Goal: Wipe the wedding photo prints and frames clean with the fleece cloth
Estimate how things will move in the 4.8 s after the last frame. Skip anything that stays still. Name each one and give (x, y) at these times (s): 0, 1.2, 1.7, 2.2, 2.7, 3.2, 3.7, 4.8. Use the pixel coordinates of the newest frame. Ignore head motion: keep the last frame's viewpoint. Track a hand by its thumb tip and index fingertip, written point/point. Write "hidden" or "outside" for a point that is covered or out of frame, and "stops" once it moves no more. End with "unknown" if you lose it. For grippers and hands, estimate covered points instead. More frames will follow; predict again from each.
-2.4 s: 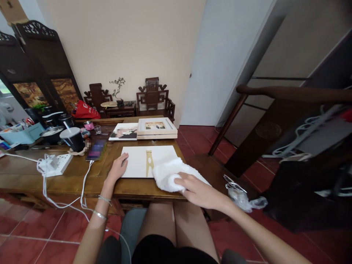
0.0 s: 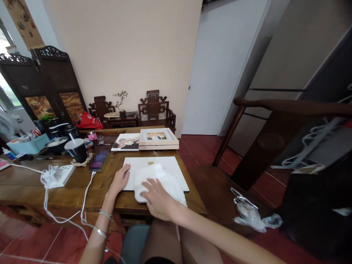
white fleece cloth: (158, 183) (151, 164) (153, 181) (141, 172) (151, 165) (150, 158) (176, 182) (175, 169)
left hand: (130, 172)/(133, 167) (130, 171)/(133, 167) (129, 172)/(133, 167) (123, 164)/(128, 159) (131, 171)/(133, 167) stops
right hand: (150, 200)/(141, 196) (144, 175)/(139, 171) (147, 195)/(142, 194) (135, 185)/(130, 181) (142, 171)/(141, 169) (142, 162)/(143, 157) (177, 192)/(177, 196) (170, 175)/(167, 174)

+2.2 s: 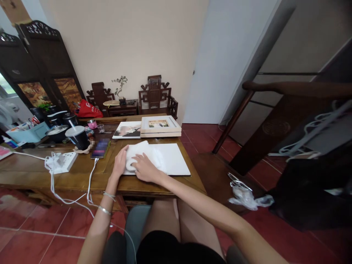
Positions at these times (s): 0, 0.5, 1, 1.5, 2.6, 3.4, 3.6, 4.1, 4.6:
white fleece cloth: (143, 158) (153, 151) (152, 145) (178, 167) (177, 154) (180, 165) (176, 149) (182, 171) (168, 149)
left hand: (125, 151)/(130, 146) (133, 157)/(135, 154) stops
right hand: (138, 170)/(133, 167) (145, 157)/(143, 155) (144, 149)/(144, 144) (179, 176)/(179, 180) (172, 160)/(168, 160) (180, 175)/(177, 175) (170, 152)/(169, 152) (185, 182)/(182, 185) (159, 150)/(156, 151)

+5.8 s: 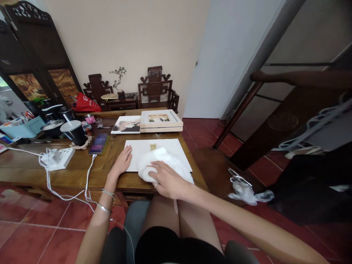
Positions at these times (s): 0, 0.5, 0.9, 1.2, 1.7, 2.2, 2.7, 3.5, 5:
white fleece cloth: (163, 166) (155, 155) (156, 156) (142, 152) (155, 146) (150, 139) (184, 158) (181, 158) (170, 151)
left hand: (132, 155)/(134, 148) (131, 155)/(133, 148) (131, 155)/(133, 148) (124, 146)/(127, 142) (133, 153)/(135, 148) stops
right hand: (156, 183)/(149, 179) (143, 167)/(139, 162) (150, 165)/(146, 163) (134, 163)/(131, 162) (148, 150)/(148, 150) (139, 143)/(139, 140) (178, 166)/(175, 167) (173, 167)/(171, 169) (159, 154)/(157, 155)

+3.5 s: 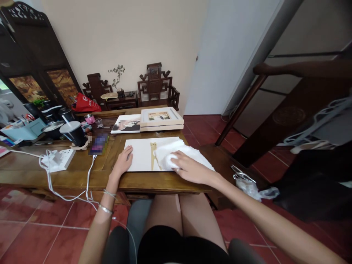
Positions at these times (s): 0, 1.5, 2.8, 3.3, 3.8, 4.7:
white fleece cloth: (181, 157) (170, 150) (154, 145) (155, 158) (141, 152) (151, 138)
left hand: (133, 154)/(135, 148) (133, 154)/(135, 148) (132, 154)/(135, 148) (132, 155)/(135, 149) (123, 147)/(127, 141) (133, 155)/(134, 149)
right hand: (174, 165)/(171, 168) (159, 153)/(157, 154) (144, 154)/(140, 150) (148, 172)/(144, 170) (134, 165)/(131, 163) (140, 144)/(141, 139)

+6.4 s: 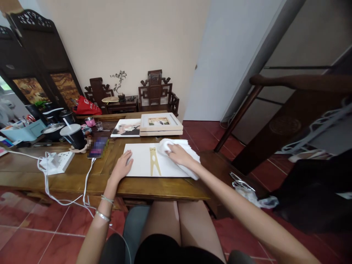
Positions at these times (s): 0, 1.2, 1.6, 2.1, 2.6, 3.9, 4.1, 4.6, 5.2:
white fleece cloth: (178, 154) (182, 150) (183, 164) (174, 142) (184, 171) (171, 149) (172, 164) (158, 148) (153, 153)
right hand: (163, 154)/(164, 151) (175, 153)/(174, 155) (175, 175)/(170, 176) (164, 146)/(164, 146) (188, 180)/(189, 185) (160, 152)/(157, 152) (161, 175)/(155, 172) (147, 155)/(143, 152) (141, 163)/(137, 159)

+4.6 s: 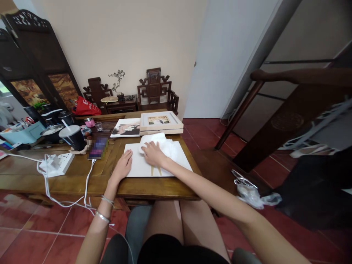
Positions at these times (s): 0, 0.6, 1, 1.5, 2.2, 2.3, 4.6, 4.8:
white fleece cloth: (158, 147) (154, 153) (144, 159) (146, 143) (181, 148) (183, 157) hidden (159, 165)
left hand: (132, 158)/(134, 152) (132, 159)/(135, 152) (123, 152)/(128, 146) (132, 160)/(136, 153) stops
right hand: (147, 156)/(143, 152) (142, 163)/(138, 160) (137, 174)/(133, 173) (133, 151)/(133, 147) (174, 154)/(173, 154) (180, 165)/(178, 166) unknown

